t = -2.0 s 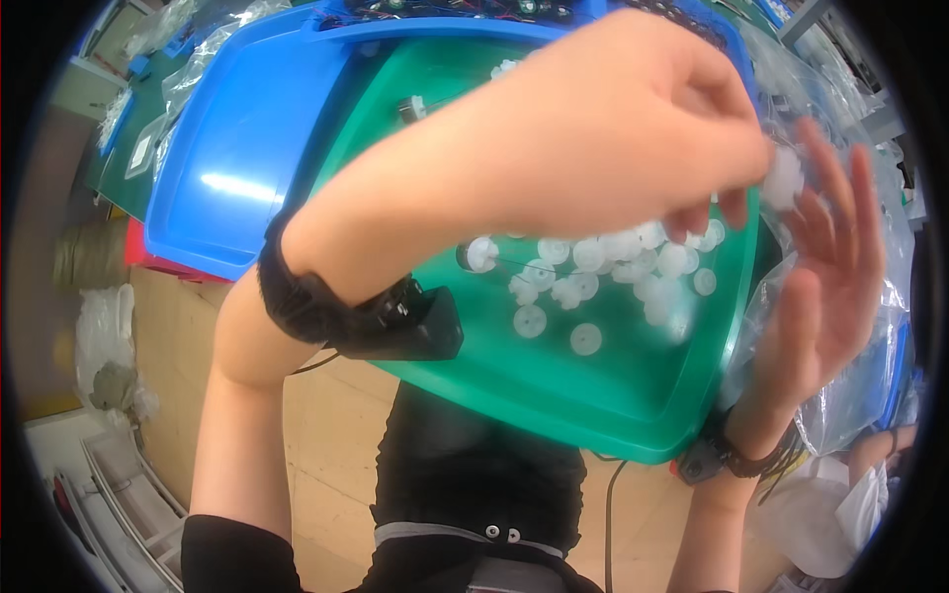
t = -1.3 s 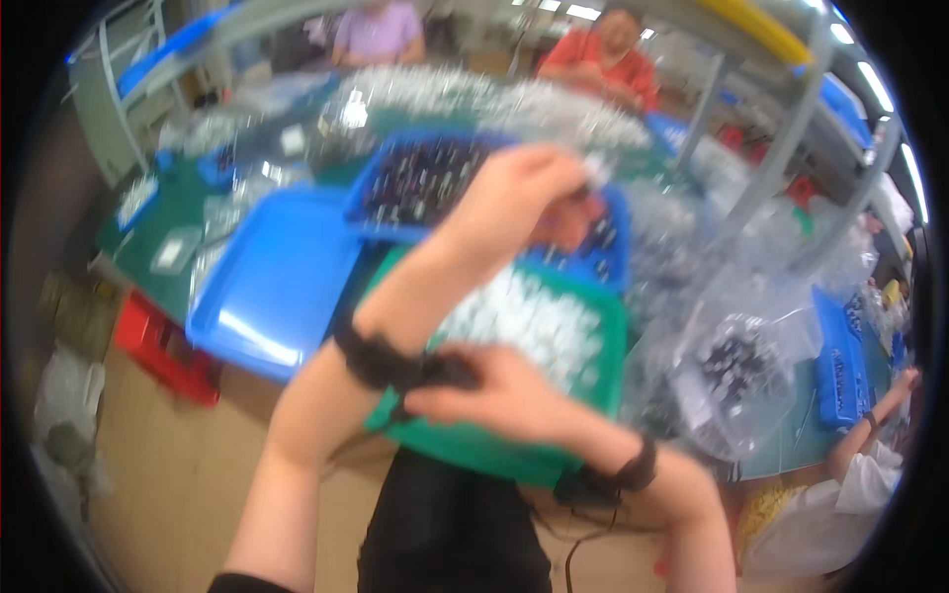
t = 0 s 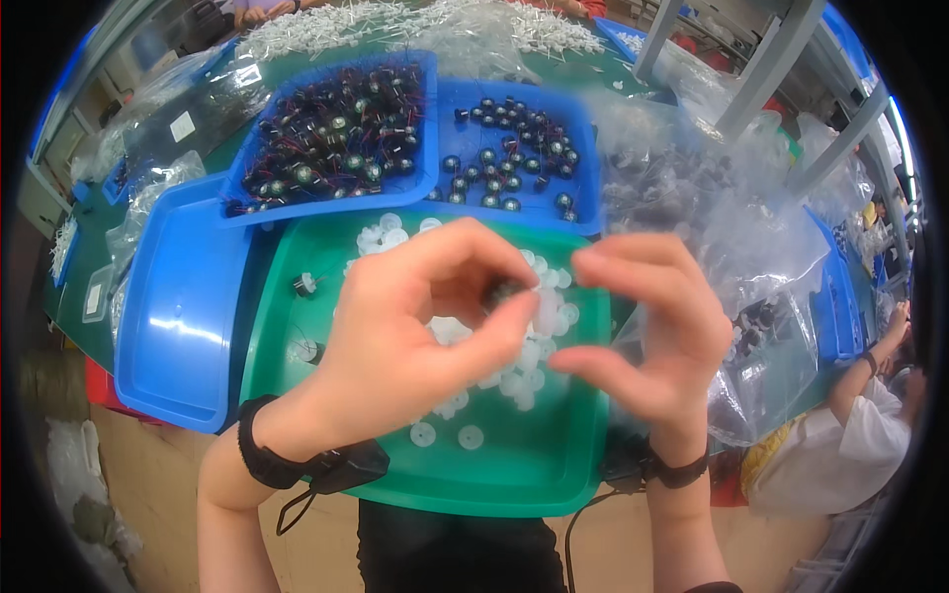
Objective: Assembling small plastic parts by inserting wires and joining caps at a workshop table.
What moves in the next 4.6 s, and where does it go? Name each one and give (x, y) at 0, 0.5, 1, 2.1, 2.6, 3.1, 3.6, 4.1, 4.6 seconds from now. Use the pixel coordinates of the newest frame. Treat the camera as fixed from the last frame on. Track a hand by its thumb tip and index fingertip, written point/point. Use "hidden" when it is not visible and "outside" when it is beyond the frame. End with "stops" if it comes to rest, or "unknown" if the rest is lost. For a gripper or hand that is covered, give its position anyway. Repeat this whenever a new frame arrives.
black round component with wires: (504, 294) (511, 317) (529, 332) (534, 330) (557, 353) (550, 351) (547, 358) (555, 369) (564, 367)
white plastic cap: (547, 311) (559, 333) (580, 340) (578, 335) (591, 346) (594, 342) (596, 350) (591, 356) (593, 359)
left hand: (505, 305)/(523, 281) (507, 328)/(533, 300) (513, 351)/(528, 306) (533, 366)/(540, 280) (533, 412)/(547, 309) (548, 441)/(552, 306) (551, 438)/(550, 309) (499, 437)/(487, 316) (527, 431)/(531, 319)
right hand: (556, 349)/(587, 266) (556, 353)/(573, 306) (576, 392)/(589, 312) (573, 376)/(586, 308) (577, 397)/(593, 325) (604, 407)/(618, 321) (588, 432)/(607, 331) (584, 420)/(609, 334) (577, 402)/(601, 346)

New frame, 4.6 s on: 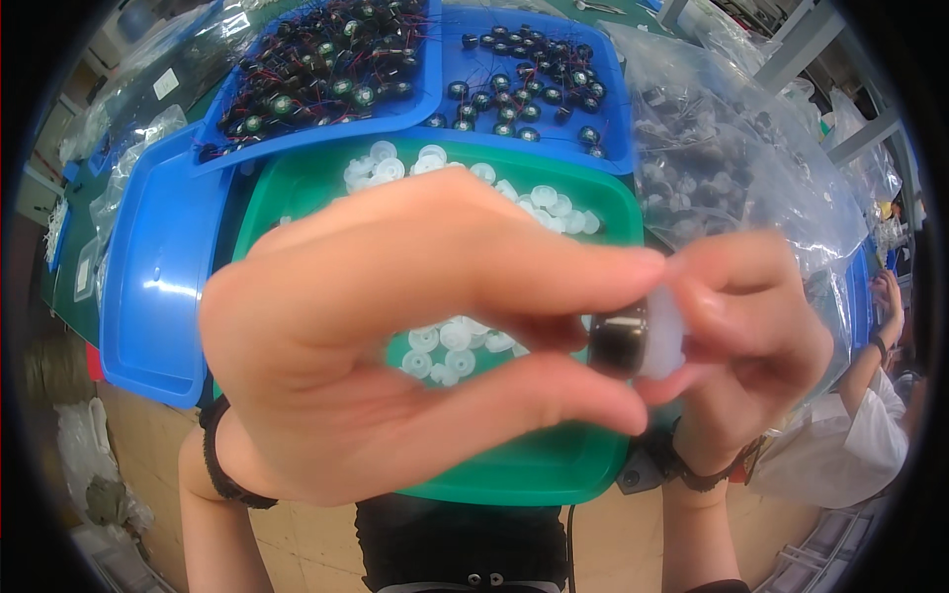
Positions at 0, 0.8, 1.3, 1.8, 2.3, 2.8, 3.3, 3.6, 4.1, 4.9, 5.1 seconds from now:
black round component with wires: (617, 341) (600, 331) (562, 250) (607, 332) (603, 336) (600, 301) (574, 243) (582, 244) (578, 229) (591, 227) (730, 340)
white plastic cap: (663, 334) (630, 335) (589, 259) (624, 296) (613, 306) (614, 272) (588, 224) (614, 240) (596, 214) (613, 222) (751, 342)
left hand: (557, 422)/(578, 267) (564, 386)/(611, 276) (570, 317)/(593, 198) (632, 473)/(556, 224) (610, 493)/(572, 260) (601, 407)/(587, 232) (552, 277)/(583, 177) (558, 283)/(607, 184) (582, 256)/(567, 163) (537, 188)/(550, 149) (475, 123)/(479, 130)
right hand: (636, 396)/(679, 316) (645, 337)/(652, 336) (612, 282)/(619, 247) (629, 366)/(788, 226) (622, 336)/(669, 284) (621, 301)/(666, 230) (615, 282)/(655, 212) (619, 303)/(651, 179) (643, 286)/(647, 169) (615, 271)/(634, 210) (739, 361)/(767, 319)

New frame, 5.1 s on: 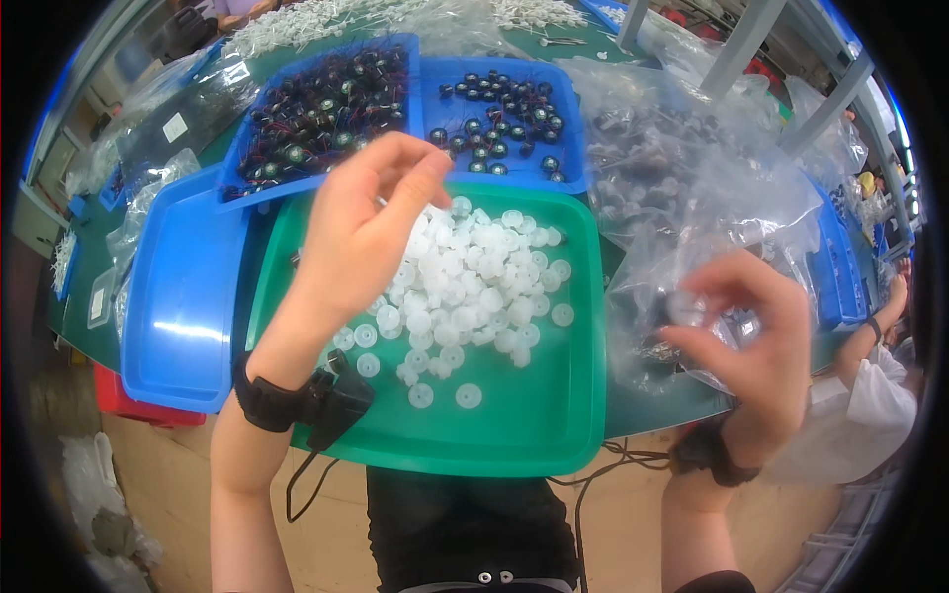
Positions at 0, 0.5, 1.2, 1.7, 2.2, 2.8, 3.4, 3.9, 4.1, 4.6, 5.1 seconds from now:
white plastic cap: hidden hidden (465, 192) (523, 231) (563, 206) (600, 215) hidden hidden hidden (603, 196) (563, 226)
black round component with wires: hidden hidden hidden (487, 239) (462, 234) hidden hidden hidden hidden hidden (404, 258)
left hand: (443, 168)/(448, 172) (424, 241)/(418, 216) (448, 182)/(456, 161) (482, 213)/(492, 200) (489, 248)/(490, 209) (472, 253)/(489, 225) (479, 282)/(501, 198) (491, 314)/(515, 237) (489, 305)/(501, 268) (475, 256)/(482, 251) (464, 234)/(480, 229)
right hand: (679, 325)/(697, 285) (644, 278)/(667, 261) (529, 162)/(538, 165) (538, 234)/(536, 200) (560, 237)/(559, 181) (602, 244)/(597, 179) (526, 287)/(509, 264) (540, 305)/(519, 286) (539, 298)/(525, 282) (603, 205)/(580, 173) (572, 260)/(571, 182)

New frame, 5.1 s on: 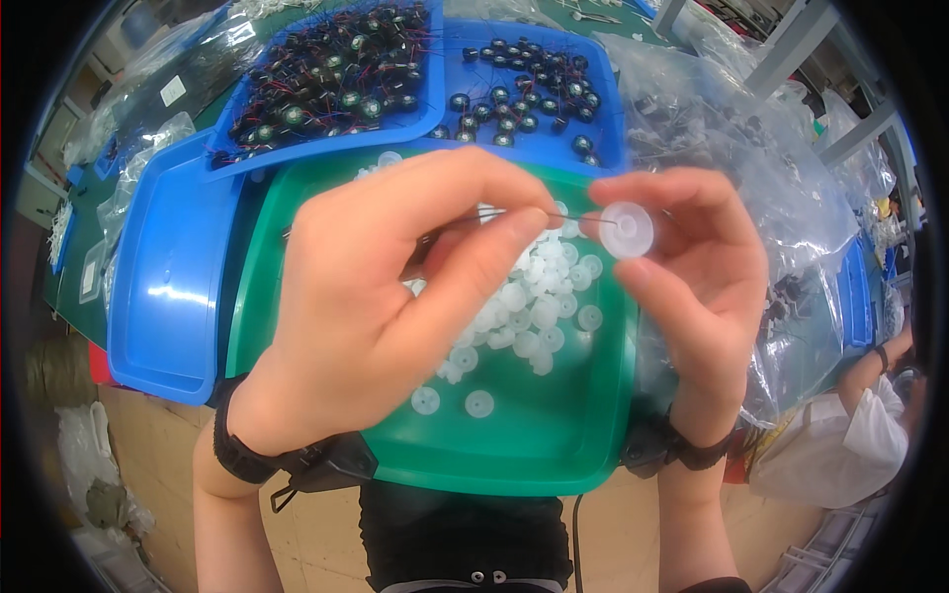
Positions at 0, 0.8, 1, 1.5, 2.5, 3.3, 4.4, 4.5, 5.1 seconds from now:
white plastic cap: (626, 230) (611, 255) (619, 278) (628, 282) (625, 272) (624, 264) (611, 284) (615, 285) (618, 288)
black round component with wires: (420, 252) hidden hidden hidden hidden (388, 320) hidden hidden hidden
left hand: (501, 226)/(522, 221) (488, 284)/(526, 268) (489, 308)/(530, 282) (481, 315)/(539, 291) (494, 319)/(550, 297) (480, 302)/(515, 271) (479, 286)/(518, 284) (479, 287)/(519, 285) (485, 295)/(526, 289)
right hand: (634, 275)/(640, 175) (607, 293)/(635, 232) (587, 315)/(658, 264) (583, 329)/(671, 272) (613, 292)/(621, 278) (610, 296)/(648, 229) (588, 342)/(633, 267) (590, 352)/(636, 268) (589, 362)/(640, 262)

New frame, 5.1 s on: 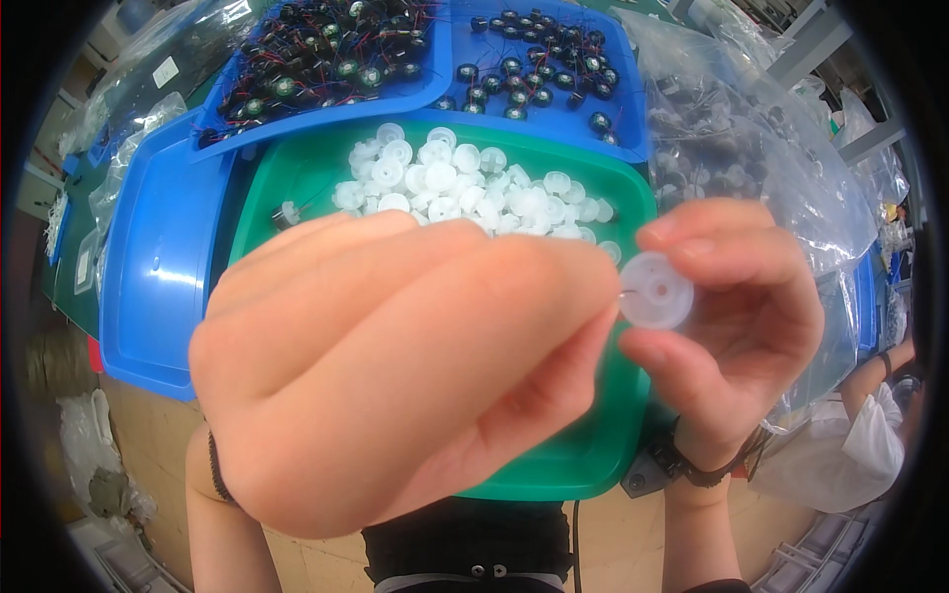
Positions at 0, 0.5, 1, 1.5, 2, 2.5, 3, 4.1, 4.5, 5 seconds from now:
white plastic cap: (655, 291) (651, 289) (672, 288) (668, 288) (678, 314) (690, 326) (647, 295) (653, 267) (653, 264) (643, 278)
black round component with wires: hidden hidden hidden hidden hidden hidden hidden (479, 284) (491, 280) (509, 298)
left hand: (495, 293)/(549, 290) (516, 298)/(582, 298) (518, 286)/(543, 250) (501, 280)/(531, 258) (519, 294)/(519, 260) (594, 340)/(613, 301) (547, 297)/(567, 275) (529, 259)/(550, 239) (528, 265)/(549, 265) (592, 292)/(611, 306)
right hand: (617, 376)/(681, 262) (619, 373)/(674, 262) (625, 374)/(676, 259) (623, 380)/(679, 259) (624, 428)/(681, 276) (629, 438)/(691, 282) (616, 362)/(676, 265) (615, 317)/(667, 241) (612, 320)/(665, 238) (603, 361)/(660, 250)

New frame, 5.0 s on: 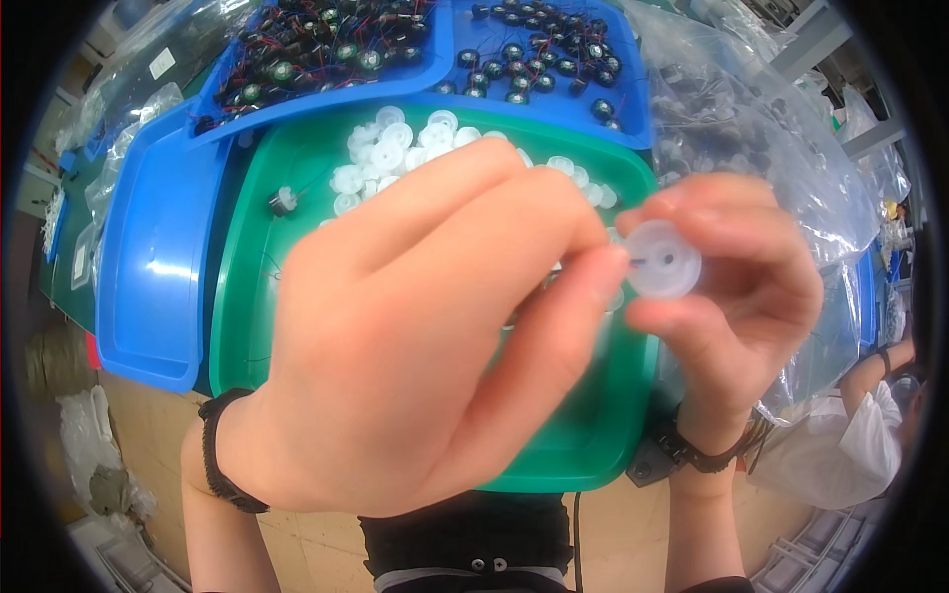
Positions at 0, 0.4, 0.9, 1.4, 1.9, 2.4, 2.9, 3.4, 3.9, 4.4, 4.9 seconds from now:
white plastic cap: (661, 259) (669, 266) (656, 276) (650, 241) (629, 246) (672, 233) (721, 255) (736, 279) (696, 287) (675, 284) (642, 234)
black round component with wires: (525, 278) (541, 294) (536, 262) (532, 234) (529, 245) (605, 237) (643, 265) (658, 277) (653, 285) (639, 284) (613, 230)
left hand: (617, 269)/(634, 285) (561, 263)/(578, 275) (538, 273)/(550, 267) (569, 246)/(567, 261) (568, 248)/(578, 181) (611, 282)/(594, 123) (568, 303)/(581, 173) (571, 337)/(625, 189) (578, 340)/(632, 181) (590, 324)/(645, 198) (540, 277)/(598, 163)
right hand: (620, 345)/(679, 232) (624, 355)/(679, 236) (613, 347)/(671, 247) (620, 282)/(670, 211) (607, 292)/(657, 211) (647, 306)/(681, 190) (700, 398)/(733, 216) (706, 378)/(761, 261) (663, 336)/(713, 282) (677, 285)/(702, 270) (621, 257)/(598, 189)

